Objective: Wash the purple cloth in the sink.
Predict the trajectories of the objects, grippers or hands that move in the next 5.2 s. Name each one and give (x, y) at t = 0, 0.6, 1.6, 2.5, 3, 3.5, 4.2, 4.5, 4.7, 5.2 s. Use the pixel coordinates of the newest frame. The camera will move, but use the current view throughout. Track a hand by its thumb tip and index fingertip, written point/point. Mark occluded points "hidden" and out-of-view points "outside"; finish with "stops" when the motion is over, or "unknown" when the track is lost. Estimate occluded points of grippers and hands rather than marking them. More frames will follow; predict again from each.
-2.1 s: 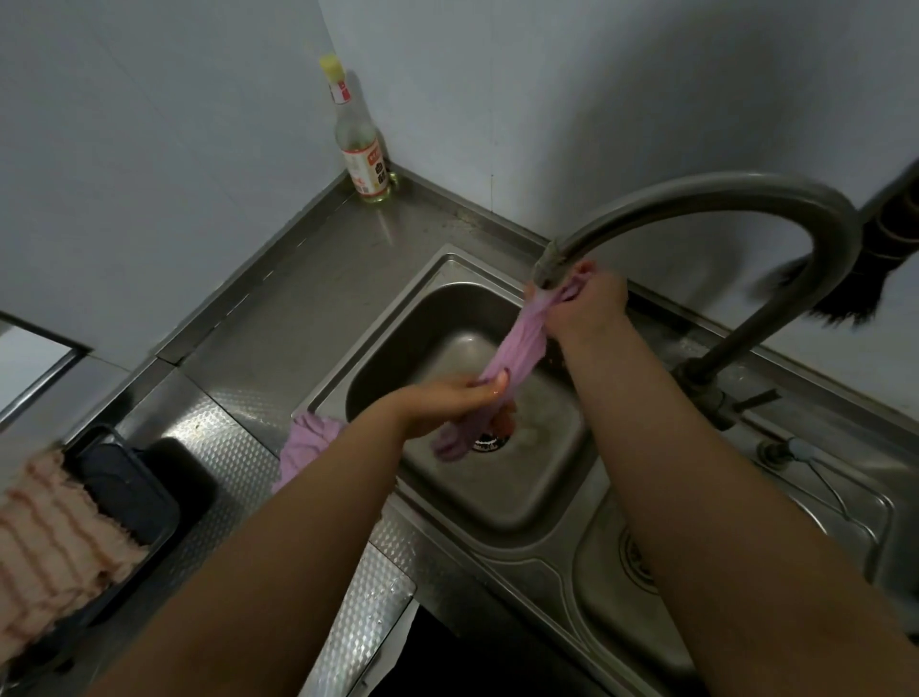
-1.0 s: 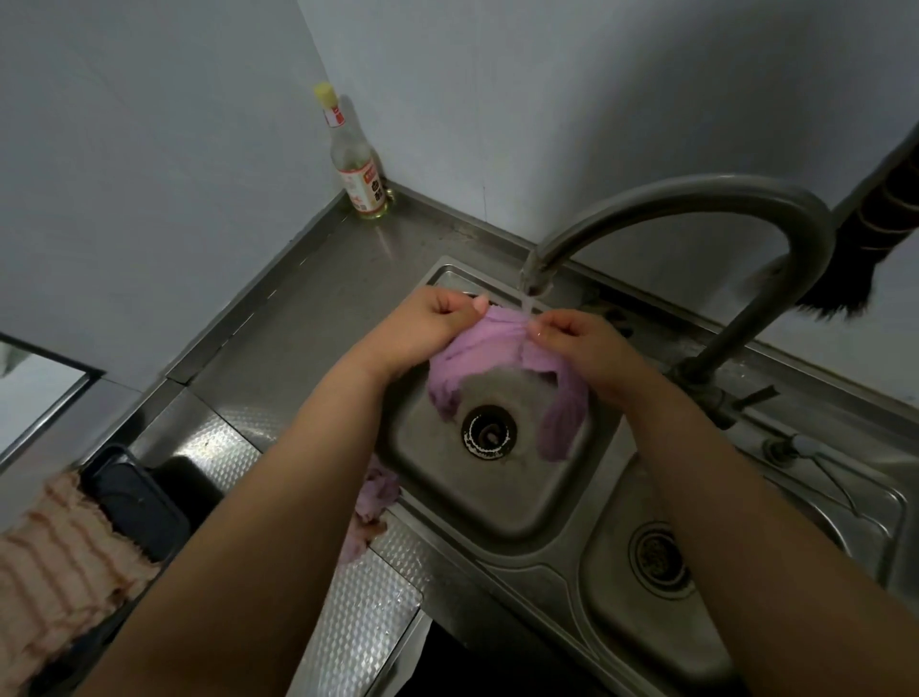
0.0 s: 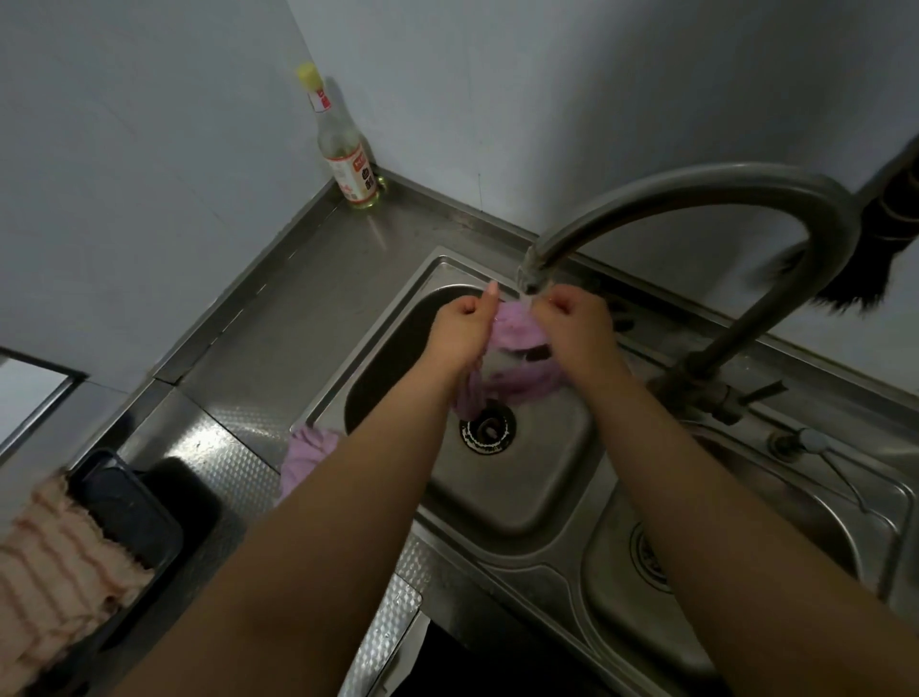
purple cloth: (514, 331) (497, 411) (523, 311) (475, 318) (499, 341) (509, 325) (519, 346) (523, 355) (547, 395) (660, 426)
left hand: (495, 282)/(494, 321) (494, 293)/(522, 318) (515, 317)/(519, 335) (399, 211)/(438, 235) (433, 382)/(459, 368) (482, 316)/(520, 337) unknown
right hand: (526, 291)/(529, 323) (507, 290)/(507, 324) (562, 244)/(529, 305) (507, 411)/(498, 387) (523, 341)/(516, 339) (524, 297)/(520, 303) unknown

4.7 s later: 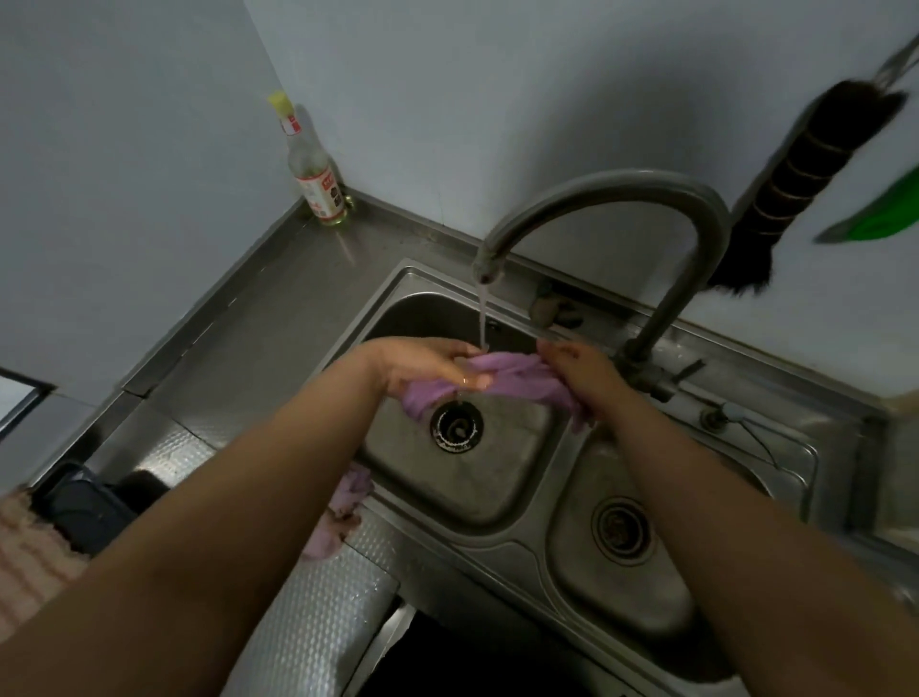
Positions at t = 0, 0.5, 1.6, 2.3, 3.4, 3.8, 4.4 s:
purple cloth: (505, 377) (603, 399) (451, 402) (470, 404) (457, 463) (491, 382) hidden
left hand: (495, 386)/(498, 377) (565, 418)/(559, 407) (475, 392)/(490, 403) (480, 367)/(503, 334) (506, 460)/(491, 462) (488, 369)/(494, 344) (507, 353)/(507, 328)
right hand: (537, 340)/(532, 361) (640, 356)/(690, 355) (512, 408)/(484, 396) (461, 414)/(478, 411) (504, 414)/(469, 376) (470, 422)/(486, 418) (444, 398)/(483, 413)

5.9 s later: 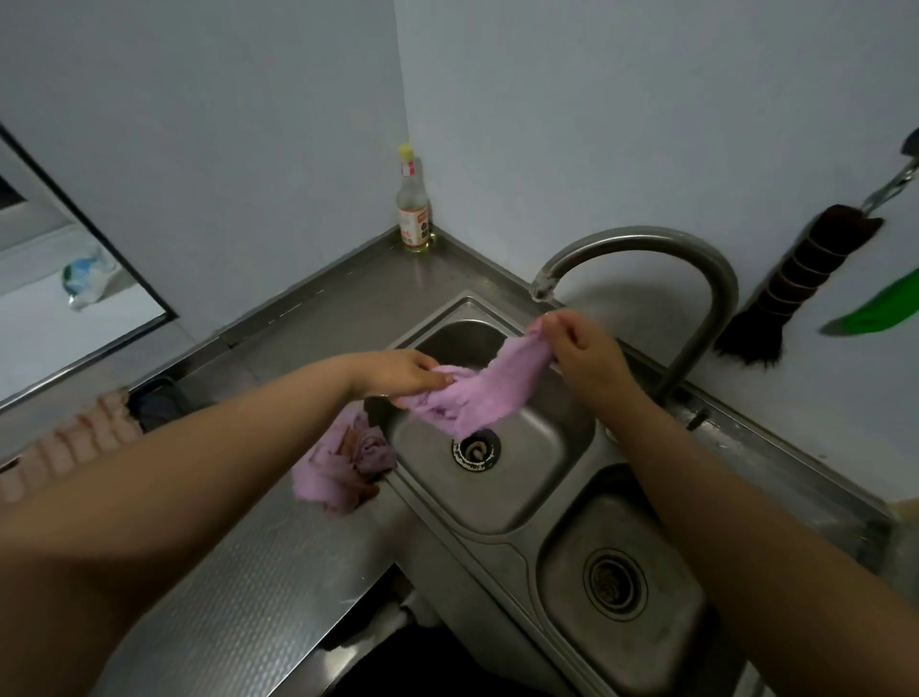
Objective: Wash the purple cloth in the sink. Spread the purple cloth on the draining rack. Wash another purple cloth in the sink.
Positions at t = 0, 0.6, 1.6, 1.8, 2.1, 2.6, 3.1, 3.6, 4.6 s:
purple cloth: (481, 392) (351, 383) outside outside outside outside outside outside (193, 404)
purple cloth with brown stains: (342, 463) (342, 463) (342, 463) (342, 463) (342, 463) (342, 463) (342, 463) (342, 463) (408, 374)
left hand: (454, 381)/(450, 393) (362, 252)/(366, 267) outside outside outside outside outside outside (378, 379)/(382, 364)
right hand: (543, 320)/(526, 336) (358, 286)/(389, 319) (76, 361)/(84, 351) (69, 374)/(73, 358) outside outside/(5, 254) (186, 466)/(200, 463) (208, 481)/(217, 475) (380, 336)/(388, 322)

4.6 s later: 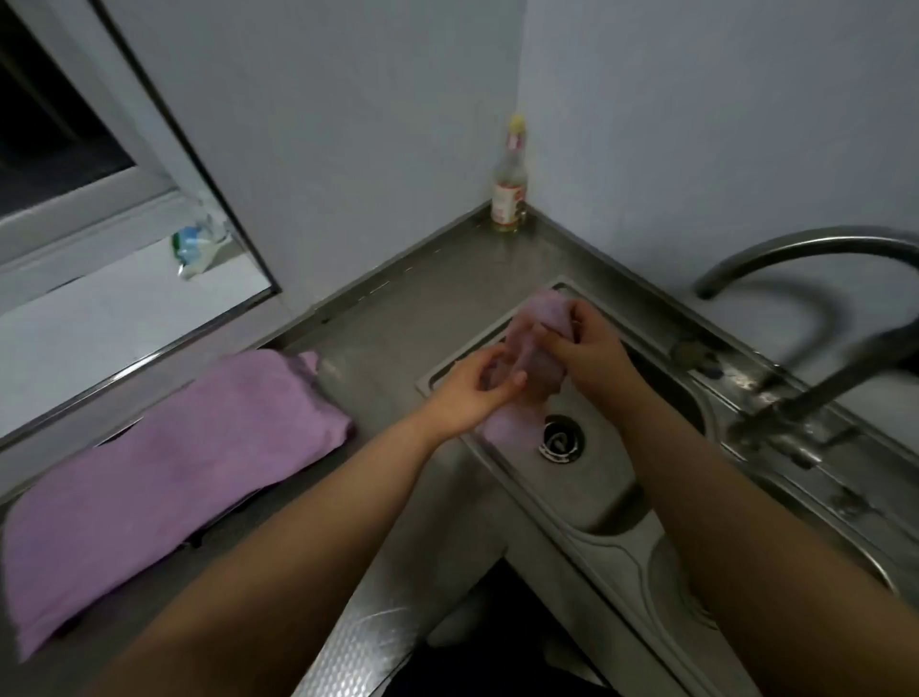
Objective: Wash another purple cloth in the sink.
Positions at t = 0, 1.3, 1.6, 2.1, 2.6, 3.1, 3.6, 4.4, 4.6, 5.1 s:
purple cloth with brown stains: (528, 366) (638, 392) (651, 383) (652, 378) (656, 383) (649, 384) (641, 413) (644, 384) (642, 382) (652, 385)
faucet lever handle: (841, 438) (889, 439) (854, 434) (859, 437) (863, 439) (856, 434) (856, 434) (856, 434) (848, 438) (859, 433)
left hand: (530, 378)/(521, 359) (666, 319)/(690, 333) (669, 310)/(697, 320) (682, 311)/(703, 322) (681, 316)/(701, 328) (683, 317)/(694, 339) (669, 311)/(684, 322) (667, 305)/(698, 323) (682, 305)/(690, 326) (684, 305)/(705, 330)
right hand: (534, 332)/(543, 317) (887, 416)/(880, 430) (852, 421)/(833, 439) (857, 426)/(834, 447) (859, 428)/(833, 446) (727, 314)/(692, 341) (688, 298)/(671, 324) (767, 362)/(745, 379) (870, 433)/(870, 459) (873, 416)/(836, 440)

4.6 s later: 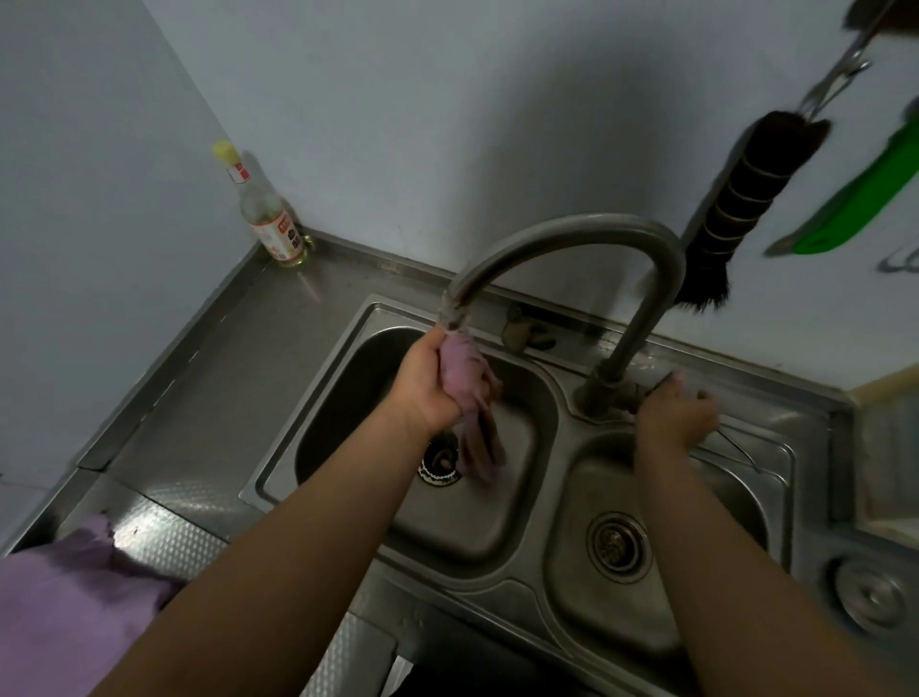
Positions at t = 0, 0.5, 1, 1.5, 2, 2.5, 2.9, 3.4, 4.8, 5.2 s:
purple cloth with brown stains: (470, 398) (484, 397) (481, 392) (478, 393) (445, 394) (454, 388) (475, 420) (465, 415) (456, 407) (484, 428)
left hand: (456, 324)/(474, 342) (458, 323)/(495, 334) (456, 320)/(492, 332) (459, 317)/(492, 331) (453, 315)/(474, 344) (409, 301)/(431, 334) (450, 325)/(471, 331) (452, 338)/(469, 345) (436, 319)/(458, 336) (451, 329)/(473, 338)
right hand: (675, 375)/(686, 394) (672, 358)/(655, 386) (677, 366)/(661, 385) (676, 370)/(660, 383) (452, 342)/(445, 361) (461, 336)/(449, 359) (451, 321)/(449, 348) (448, 314)/(454, 329) (437, 324)/(433, 356) (455, 322)/(453, 345)

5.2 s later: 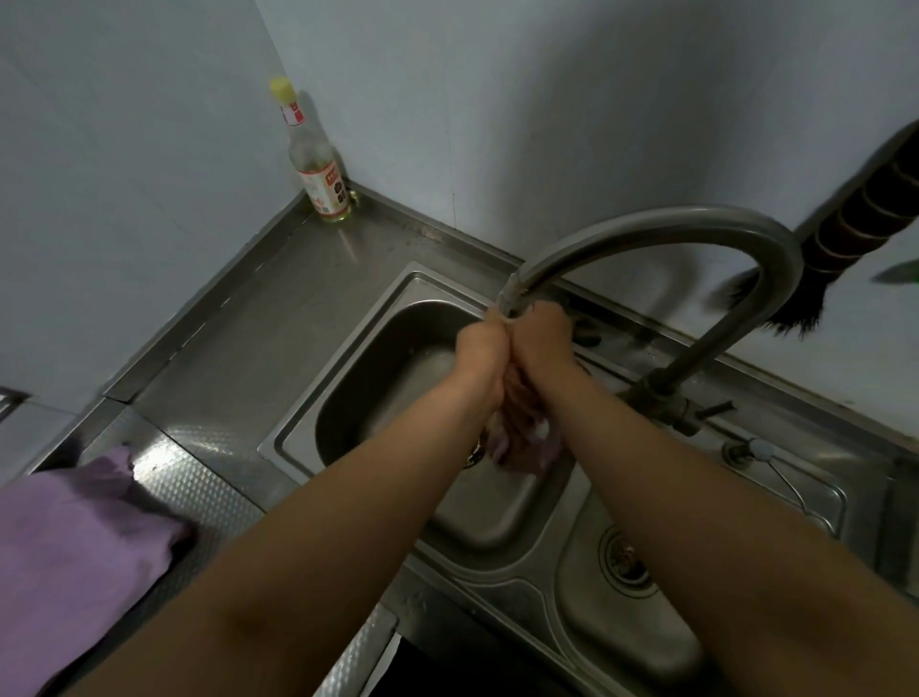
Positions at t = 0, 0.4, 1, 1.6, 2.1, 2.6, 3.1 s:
purple cloth with brown stains: (520, 424) (479, 413) (502, 422) (498, 404) (505, 438) (509, 440) (506, 452)
left hand: (500, 314)/(522, 326) (480, 314)/(500, 333) (506, 352)/(502, 378) (457, 285)/(492, 308) (510, 326)/(530, 338) (499, 329)/(515, 340) (493, 323)/(509, 343)
right hand: (506, 306)/(500, 331) (491, 310)/(480, 341) (483, 309)/(482, 357) (485, 327)/(479, 346) (522, 312)/(505, 336) (509, 310)/(498, 331) (507, 313)/(492, 343)

